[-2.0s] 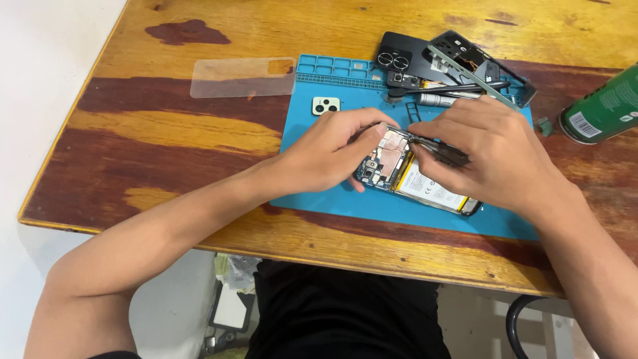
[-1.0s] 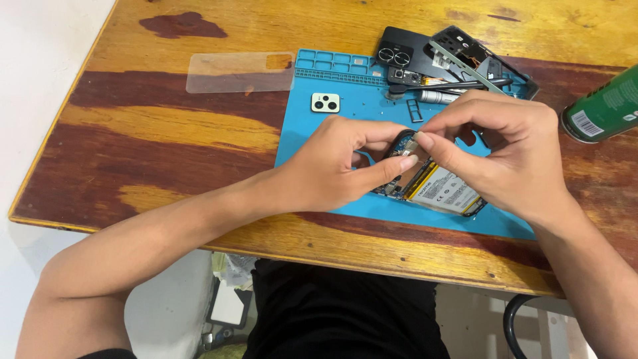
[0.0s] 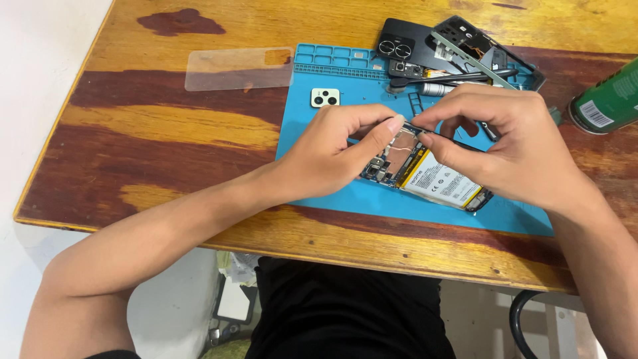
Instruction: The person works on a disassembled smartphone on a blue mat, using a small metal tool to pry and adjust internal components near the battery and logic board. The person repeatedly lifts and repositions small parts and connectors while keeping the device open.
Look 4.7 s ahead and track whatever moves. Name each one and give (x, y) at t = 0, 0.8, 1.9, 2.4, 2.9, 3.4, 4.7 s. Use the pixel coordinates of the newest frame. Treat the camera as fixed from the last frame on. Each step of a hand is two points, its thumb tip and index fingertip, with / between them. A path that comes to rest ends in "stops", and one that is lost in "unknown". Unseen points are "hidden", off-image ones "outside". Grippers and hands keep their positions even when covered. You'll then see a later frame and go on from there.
opened smartphone with exposed battery: (426, 170) (426, 171) (428, 170) (426, 170) (425, 168) (401, 139) (403, 141)
left hand: (396, 128)/(402, 140) (397, 128)/(405, 135) (396, 123)/(402, 142) (394, 122)/(400, 144) (393, 126)/(399, 140) (372, 96)/(371, 105) (378, 117)/(386, 102)
right hand: (427, 143)/(418, 120) (425, 140)/(418, 125) (425, 136)/(420, 124) (426, 133)/(421, 121) (420, 122)/(422, 112) (438, 150)/(446, 117) (454, 141)/(453, 124)

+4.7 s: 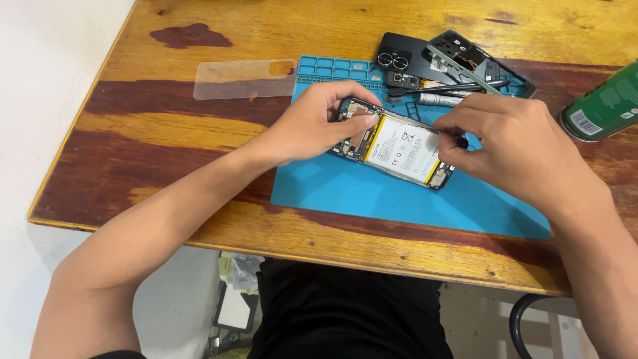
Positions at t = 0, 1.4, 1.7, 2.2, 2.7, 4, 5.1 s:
right hand: (444, 143)/(442, 128) (445, 130)/(446, 116) (443, 130)/(443, 117) (429, 133)/(427, 117) (433, 139)/(415, 122) (431, 133)/(432, 124) (427, 135)/(435, 127)

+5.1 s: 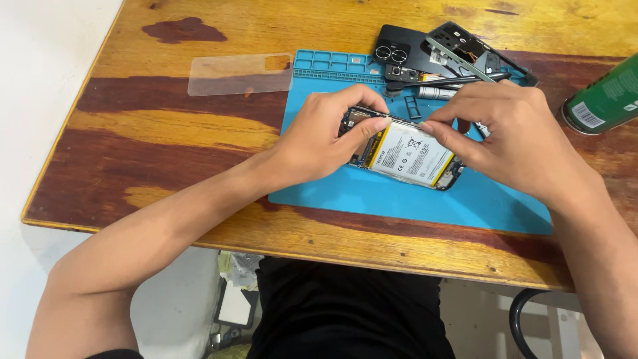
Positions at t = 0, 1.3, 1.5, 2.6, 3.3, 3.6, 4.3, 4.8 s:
opened smartphone with exposed battery: (403, 150) (388, 146) (383, 145) (384, 146) (373, 142) (366, 134) (384, 146) (381, 151)
left hand: (381, 125)/(379, 116) (363, 126)/(367, 114) (366, 128)/(368, 108) (368, 139)/(412, 132) (375, 152)/(396, 121) (376, 131)/(381, 97) (380, 99)/(391, 122) (370, 116)/(387, 114)
right hand: (429, 131)/(437, 122) (451, 109)/(455, 114) (443, 133)/(438, 128) (440, 134)/(442, 125) (440, 145)/(433, 128) (415, 141)/(413, 100) (431, 113)/(439, 75) (430, 115)/(432, 77)

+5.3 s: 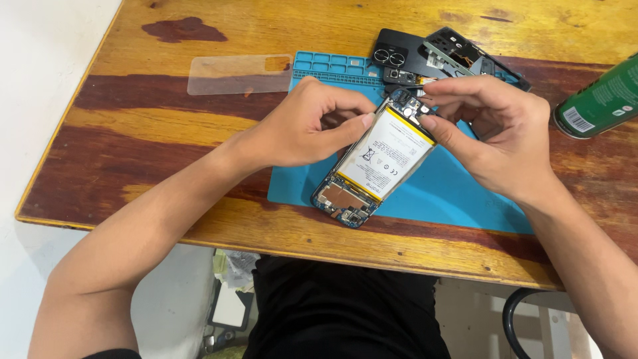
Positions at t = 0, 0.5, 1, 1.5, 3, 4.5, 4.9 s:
opened smartphone with exposed battery: (378, 159) (377, 161) (368, 166) (364, 171) (342, 179) (349, 179) (350, 178)
left hand: (371, 122)/(381, 125) (370, 122)/(374, 128) (374, 116)/(365, 134) (372, 118)/(352, 141) (356, 209)/(383, 140) (361, 207)/(384, 160) (363, 207)/(387, 159)
right hand: (424, 122)/(428, 86) (425, 126)/(427, 89) (417, 129)/(417, 99) (414, 134)/(413, 106) (419, 181)/(409, 164) (416, 177)/(414, 164) (416, 177)/(414, 165)

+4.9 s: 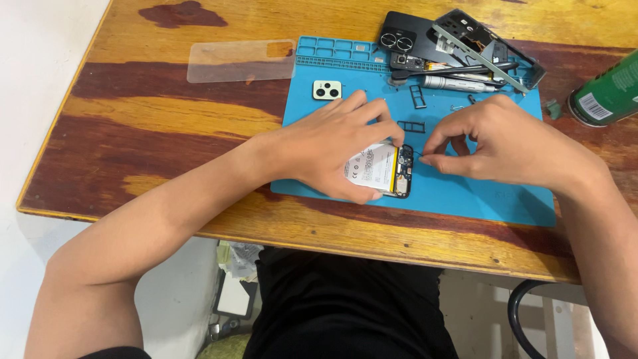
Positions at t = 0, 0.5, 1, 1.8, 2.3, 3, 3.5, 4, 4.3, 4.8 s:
left hand: (370, 198)/(395, 148) (371, 196)/(397, 146) (371, 197)/(396, 146) (372, 197)/(398, 147) (371, 197)/(394, 148) (374, 197)/(390, 144) (373, 199)/(385, 140) (375, 200)/(388, 146) (375, 200)/(388, 148) (373, 195)/(411, 122)
right hand: (425, 166)/(424, 154) (424, 169)/(420, 157) (423, 172)/(418, 161) (424, 170)/(423, 158) (424, 166)/(427, 153) (434, 161)/(436, 148) (435, 159)/(437, 148) (436, 160)/(437, 149) (433, 162)/(436, 149) (430, 162)/(432, 146)

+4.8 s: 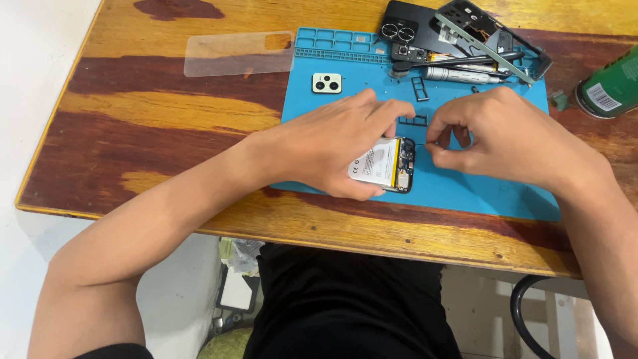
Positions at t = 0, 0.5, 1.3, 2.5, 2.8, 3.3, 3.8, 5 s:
opened smartphone with exposed battery: (358, 163) (359, 163) (360, 164) (359, 163) (359, 164) (360, 168) (368, 187) (364, 190)
left hand: (374, 192)/(411, 116) (374, 192)/(408, 124) (381, 194)/(401, 140) (381, 194)/(395, 139) (378, 193)/(395, 140) (384, 198)/(391, 143) (409, 209)/(382, 146) (394, 201)/(390, 148)
right hand: (431, 157)/(434, 140) (424, 162)/(415, 134) (428, 167)/(422, 141) (420, 171)/(422, 145) (422, 172)/(419, 149) (426, 167)/(422, 141) (432, 185)/(420, 143) (424, 161)/(412, 147)

